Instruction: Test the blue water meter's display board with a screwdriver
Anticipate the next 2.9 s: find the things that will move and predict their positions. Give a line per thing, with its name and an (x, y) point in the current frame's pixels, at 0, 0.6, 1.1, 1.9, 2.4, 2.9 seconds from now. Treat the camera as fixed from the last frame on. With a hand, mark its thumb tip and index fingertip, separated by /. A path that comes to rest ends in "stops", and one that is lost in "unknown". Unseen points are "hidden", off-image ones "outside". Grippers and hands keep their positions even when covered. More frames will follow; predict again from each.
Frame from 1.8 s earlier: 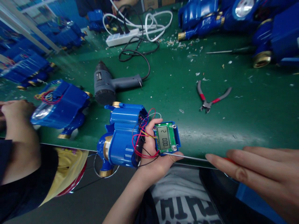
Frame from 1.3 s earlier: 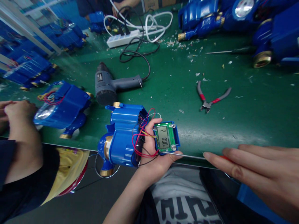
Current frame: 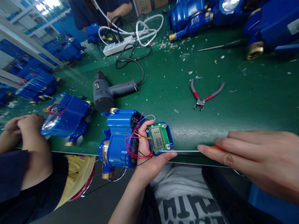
orange-handled screwdriver: (203, 151) (194, 144) (196, 151) (203, 115) (196, 123) (196, 123)
left hand: (180, 152)/(154, 123) (179, 153)/(154, 123) (181, 153)/(154, 124) (180, 150)/(150, 121) (176, 147)/(150, 122) (175, 147)/(150, 123)
right hand: (232, 158)/(204, 150) (220, 149)/(194, 145) (220, 157)/(196, 152) (209, 123)/(204, 114) (170, 146)/(167, 148) (166, 143)/(166, 147)

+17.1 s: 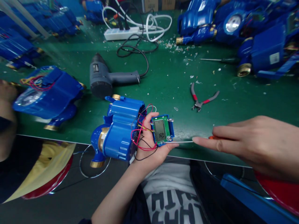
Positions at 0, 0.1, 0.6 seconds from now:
orange-handled screwdriver: (199, 141) (197, 138) (194, 137)
right hand: (222, 145)/(196, 143) (219, 140)/(194, 139) (210, 137)/(188, 135)

